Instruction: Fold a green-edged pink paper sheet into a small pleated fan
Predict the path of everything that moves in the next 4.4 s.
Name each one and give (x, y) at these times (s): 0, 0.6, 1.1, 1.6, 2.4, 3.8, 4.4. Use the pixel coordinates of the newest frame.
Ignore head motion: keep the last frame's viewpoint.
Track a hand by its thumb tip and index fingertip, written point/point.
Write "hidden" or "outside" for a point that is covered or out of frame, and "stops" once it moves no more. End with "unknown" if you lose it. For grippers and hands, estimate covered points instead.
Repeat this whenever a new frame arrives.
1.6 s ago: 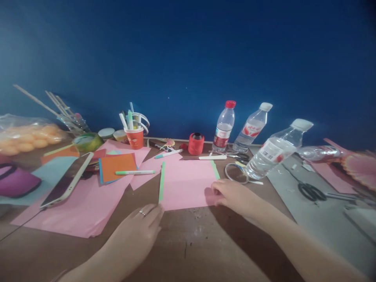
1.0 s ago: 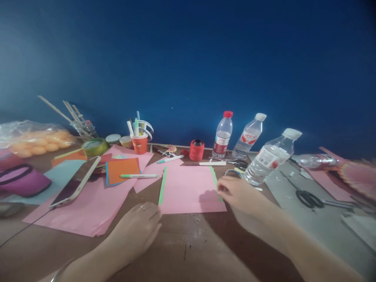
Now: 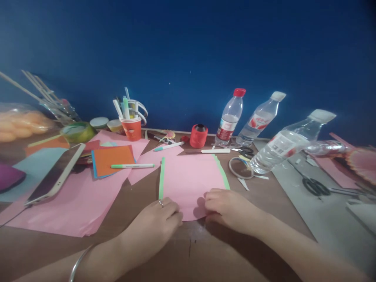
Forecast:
left hand: (175, 219)/(177, 224) (171, 216)/(172, 218) (162, 212)/(163, 217) (156, 240)/(162, 224) (154, 238)/(160, 220) (148, 240)/(161, 221) (145, 233)/(161, 220)
right hand: (207, 217)/(212, 218) (192, 213)/(196, 218) (172, 221)/(173, 214) (163, 212)/(172, 216) (168, 213)/(173, 213) (169, 212)/(176, 212) (177, 210)/(183, 211)

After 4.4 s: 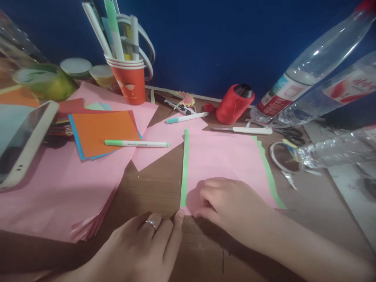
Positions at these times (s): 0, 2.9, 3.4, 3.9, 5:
green-edged pink paper sheet: (227, 171) (210, 173) (207, 173) (210, 170) (212, 172)
right hand: (201, 207)/(209, 210) (224, 210)/(233, 211) (232, 213)/(241, 212) (228, 224)/(209, 216) (259, 224)/(241, 219)

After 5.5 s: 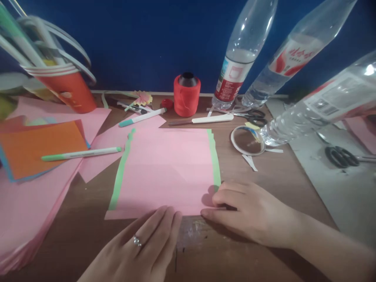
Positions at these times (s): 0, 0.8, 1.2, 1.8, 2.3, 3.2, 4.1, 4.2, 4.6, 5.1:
green-edged pink paper sheet: (167, 170) (167, 170) (167, 170) (169, 171) (167, 176) (165, 173) (153, 276) hidden (173, 256) (172, 249)
left hand: (163, 247)/(181, 225) (165, 255)/(182, 227) (167, 261)/(182, 230) (166, 251)/(185, 222) (156, 228)/(173, 216) (148, 211)/(147, 213) (87, 262)/(106, 239) unknown
right hand: (215, 214)/(212, 215) (219, 239)/(204, 215) (237, 244)/(224, 215) (221, 225)/(217, 218) (199, 221)/(197, 215) (183, 216)/(181, 210) (207, 251)/(205, 220) unknown

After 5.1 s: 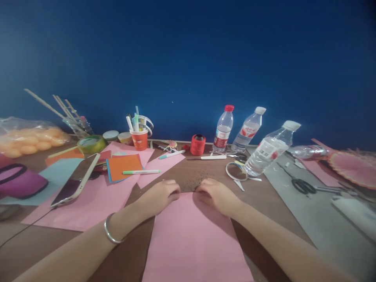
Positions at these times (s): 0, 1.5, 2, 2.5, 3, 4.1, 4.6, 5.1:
green-edged pink paper sheet: (193, 235) (195, 241) (197, 243) (196, 240) (197, 239) (199, 234) (192, 172) (192, 195)
left hand: (178, 193)/(178, 197) (160, 212)/(165, 213) (176, 213)/(182, 201) (182, 215)/(185, 201) (171, 211)/(169, 203) (175, 192)/(177, 197) (175, 213)/(176, 218) (177, 224)/(176, 230)
right hand: (200, 197)/(199, 196) (199, 202)/(194, 200) (199, 202)/(193, 201) (225, 199)/(227, 207) (230, 201)/(235, 207) (211, 190)/(211, 192) (225, 207)/(221, 209) (204, 224)/(202, 225)

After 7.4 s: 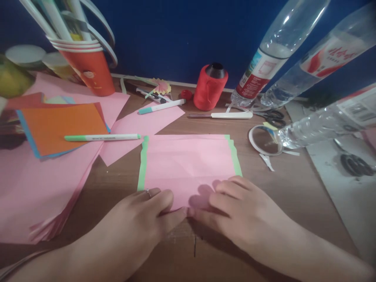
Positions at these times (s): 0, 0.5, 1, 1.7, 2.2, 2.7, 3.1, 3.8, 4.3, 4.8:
green-edged pink paper sheet: (188, 172) (188, 175) (190, 175) (189, 175) (187, 178) (187, 175) (187, 176) (190, 179) (187, 175) (188, 201)
right hand: (210, 215)/(199, 211) (208, 219)/(192, 212) (211, 218)/(191, 213) (213, 216)/(191, 214) (210, 213)/(191, 213) (227, 208)/(210, 215) (230, 232)/(216, 217) (261, 220)/(262, 220) (216, 219)/(216, 211) (230, 205)/(221, 207)

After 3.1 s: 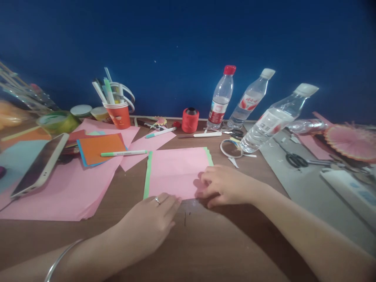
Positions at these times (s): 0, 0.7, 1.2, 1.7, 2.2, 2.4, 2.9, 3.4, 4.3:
green-edged pink paper sheet: (179, 172) (181, 175) (179, 173) (179, 183) (188, 242) (188, 234) (187, 238) stops
left hand: (171, 216)/(181, 203) (135, 218)/(142, 219) (166, 200)/(165, 204) (166, 193)/(167, 198) (164, 192)/(162, 196) (166, 189)/(166, 195) (158, 197)/(168, 200) (158, 204)/(167, 204) (136, 207)/(144, 206)
right hand: (208, 206)/(200, 200) (230, 199)/(231, 199) (200, 201)/(200, 197) (203, 183)/(200, 187) (203, 190)/(201, 188) (203, 186)/(201, 189) (201, 192)/(199, 195) (200, 197)/(200, 199) (195, 201)/(187, 198)

